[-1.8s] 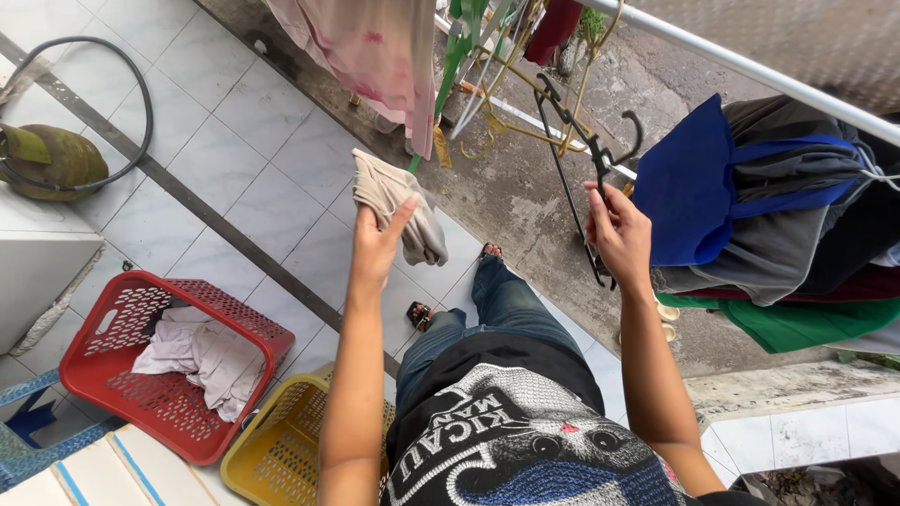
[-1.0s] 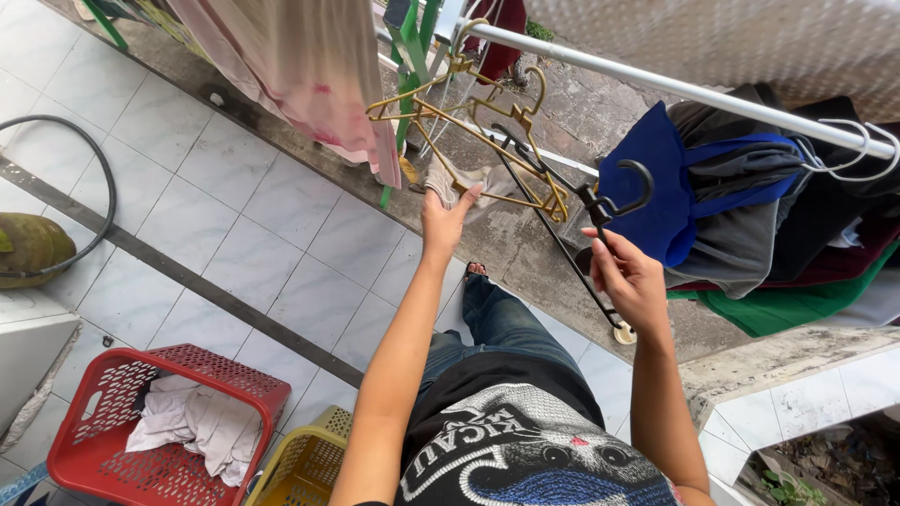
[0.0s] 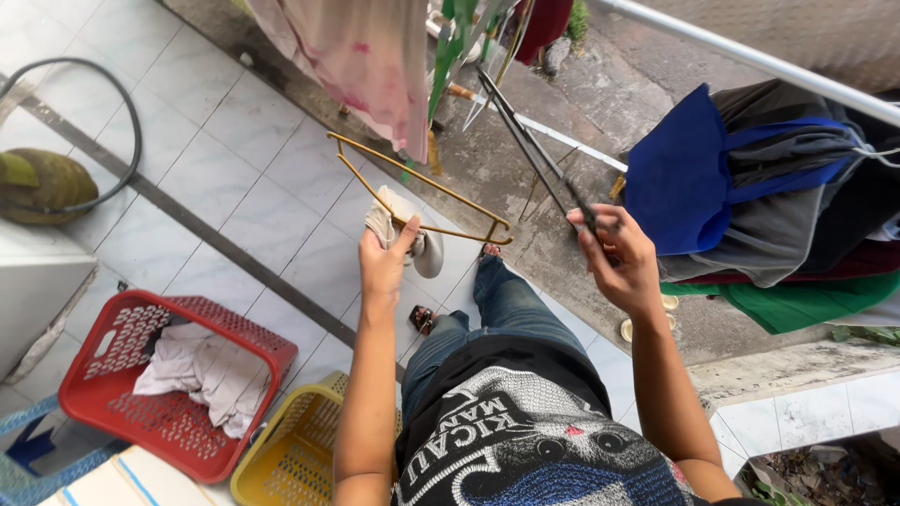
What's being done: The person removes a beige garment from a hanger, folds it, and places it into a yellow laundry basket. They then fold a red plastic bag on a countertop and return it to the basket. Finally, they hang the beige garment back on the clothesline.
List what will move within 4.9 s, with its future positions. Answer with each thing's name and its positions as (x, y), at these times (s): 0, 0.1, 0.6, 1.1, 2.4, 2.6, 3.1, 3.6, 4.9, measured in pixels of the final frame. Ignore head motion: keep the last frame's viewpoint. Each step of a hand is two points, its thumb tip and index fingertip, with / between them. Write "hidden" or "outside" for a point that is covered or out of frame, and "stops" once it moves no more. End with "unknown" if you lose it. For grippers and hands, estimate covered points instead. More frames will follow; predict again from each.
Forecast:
beige garment: (402, 229) (390, 234) (386, 260) (445, 240) (431, 221) (436, 215) (398, 175) (308, 179) (354, 213)
black plastic hanger: (548, 166) (532, 179) (442, 221) (686, 194) (616, 55) (632, 71) (527, 230) (384, 277) (581, 246)
yellow plastic hanger: (419, 197) (392, 215) (333, 248) (496, 208) outside outside hidden hidden hidden
left hand: (416, 218)/(406, 207) (402, 233)/(386, 220) (390, 242)/(383, 237) (491, 226)/(479, 220) (485, 171)/(481, 170) (479, 172)/(471, 178) (348, 180)/(340, 165) (296, 312)/(307, 288) (312, 286)/(300, 279)
right hand: (582, 233)/(574, 218) (569, 229)/(563, 214) (474, 278)/(464, 261) (574, 265)/(597, 233) (600, 111)/(597, 124) (617, 135)/(616, 126) (582, 242)/(576, 254) (392, 256)/(408, 271) (617, 255)/(598, 253)

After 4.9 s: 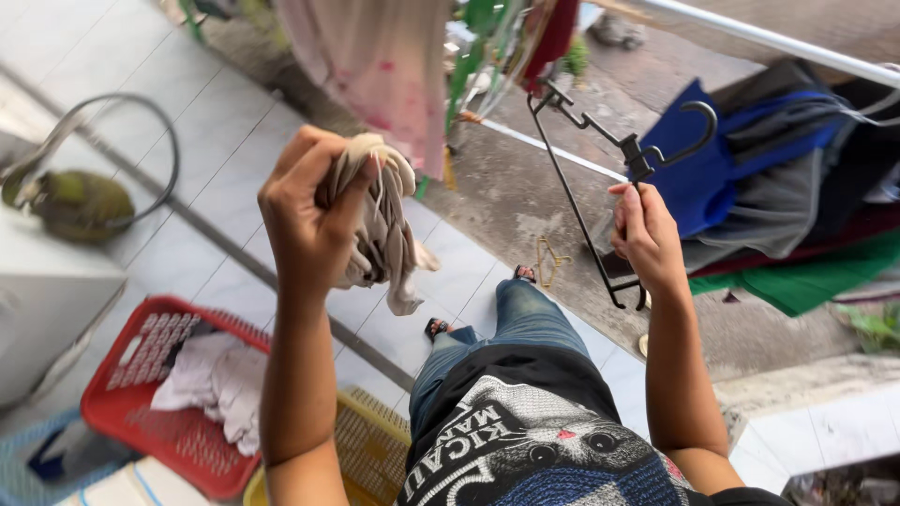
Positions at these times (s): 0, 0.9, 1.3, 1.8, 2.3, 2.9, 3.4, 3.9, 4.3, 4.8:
beige garment: (377, 214) (528, 211) (685, 154) (648, 148) (623, 159) (623, 159) (559, 198) (505, 253) (528, 244) (512, 249)
black plastic hanger: (598, 183) (691, 11) stops
left hand: (375, 156)/(362, 160) (693, 81)/(667, 81) (748, 139)/(696, 46) (678, 164)/(658, 126) (618, 222)/(604, 205) (554, 272)/(529, 264) (565, 219)/(543, 196) (520, 240)/(522, 235) (525, 267)/(515, 247) (535, 245)/(519, 235)
right hand: (631, 194)/(614, 197) (603, 192)/(608, 131) (887, 32)/outside (776, 17)/(780, 14) (783, 93)/(790, 86) (601, 237)/(623, 218) (585, 202)/(580, 194) (541, 258)/(545, 224) (542, 238)/(540, 228) (547, 255)/(545, 243)

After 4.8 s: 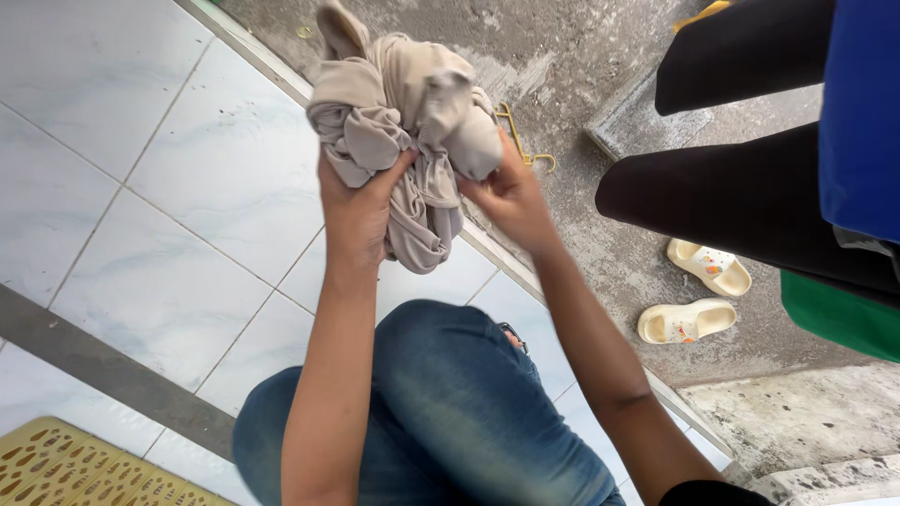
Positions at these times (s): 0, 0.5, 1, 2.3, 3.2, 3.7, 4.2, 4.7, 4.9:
beige garment: (405, 138) (455, 125) (480, 128) hidden hidden hidden hidden hidden hidden
yellow plastic hanger: (515, 141) (516, 182) hidden hidden hidden hidden hidden hidden hidden
left hand: (415, 151)/(369, 104) (466, 145)/(400, 87) (482, 149)/(429, 83) unknown
right hand: (473, 178)/(470, 139) (509, 186)/(513, 188) (514, 191)/(515, 194) unknown

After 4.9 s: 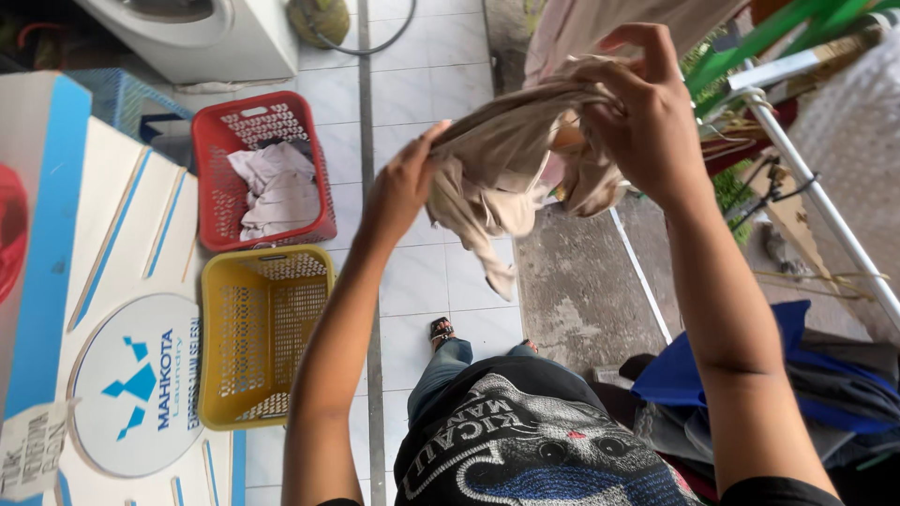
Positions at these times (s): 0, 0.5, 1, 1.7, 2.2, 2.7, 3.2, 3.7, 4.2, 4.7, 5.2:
beige garment: (517, 155) (418, 181) (413, 219) (350, 217) (388, 192) (408, 179) (403, 138) (366, 140) (375, 158) (380, 190) (387, 168)
left hand: (440, 161)/(449, 120) (367, 199)/(383, 180) (345, 174)/(342, 143) (275, 228)/(264, 192) (407, 223)/(352, 161) (381, 182)/(343, 135) (414, 183)/(376, 141) (386, 179)/(349, 152) (391, 190)/(356, 162) (351, 164)/(344, 138) (367, 131)/(378, 120)
right hand: (584, 108)/(576, 75) (488, 80)/(476, 72) (423, 136)/(393, 100) (418, 134)/(409, 133) (381, 103)/(366, 83) (409, 68)/(413, 54) (392, 74)/(383, 52) (356, 98)/(352, 78) (367, 109)/(361, 69) (404, 126)/(389, 92) (476, 85)/(445, 88)

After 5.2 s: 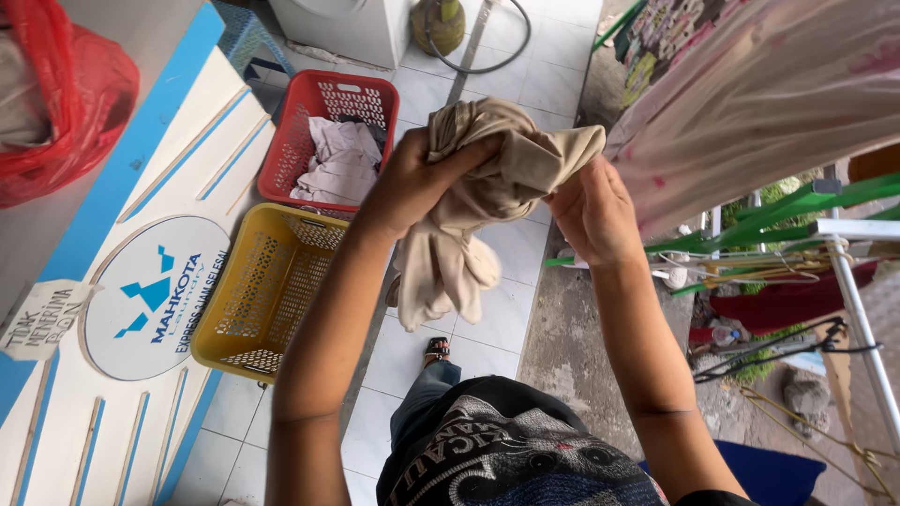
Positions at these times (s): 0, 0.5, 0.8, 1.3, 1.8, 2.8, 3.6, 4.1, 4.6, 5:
beige garment: (481, 190) (493, 203) (510, 232) (700, 311) (680, 364) (365, 258) (173, 267) (210, 260) (191, 265) (180, 283)
left hand: (482, 152)/(492, 145) (459, 139)/(439, 157) (555, 191)/(533, 191) (523, 246)/(536, 228) (677, 336)/(717, 331) (302, 269)/(295, 235) (177, 292)/(145, 265) (209, 277)/(174, 268) (201, 285)/(162, 276) (201, 294)/(180, 289)
right hand: (590, 145)/(560, 138) (807, 192)/(793, 193) (547, 231)/(559, 193) (864, 351)/outside (709, 381)/(729, 354) (414, 254)/(398, 223) (200, 269)/(185, 253) (212, 260)/(205, 245) (207, 271)/(202, 256) (188, 274)/(179, 259)

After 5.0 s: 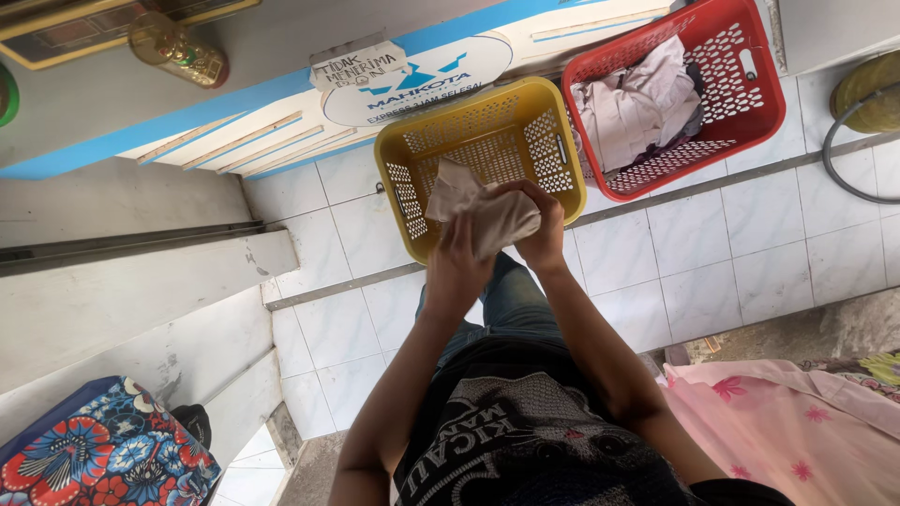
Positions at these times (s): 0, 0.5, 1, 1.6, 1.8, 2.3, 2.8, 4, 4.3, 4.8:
beige garment: (485, 211) (482, 220) (474, 213) (471, 200) (420, 194) (421, 169) (468, 154) (432, 222) (438, 225) (410, 234)
red plastic bag of clothes: hidden hidden hidden outside outside outside outside (538, 208) (543, 174) (500, 186)
left hand: (490, 244)/(480, 217) (464, 226)/(462, 199) (477, 214)/(477, 193) (387, 192)/(383, 179) (396, 164)/(389, 152) (427, 106)/(396, 136) (487, 68)/(474, 65) (481, 304)/(432, 233) (484, 261)/(477, 240) (446, 261)/(448, 258)
right hand: (498, 207)/(509, 190) (499, 233)/(484, 185) (524, 207)/(519, 207) (652, 157)/(646, 152) (602, 63)/(629, 32) outside (676, 189)/(669, 164) (610, 256)/(599, 247) (633, 241)/(615, 224) (597, 155)/(586, 150)

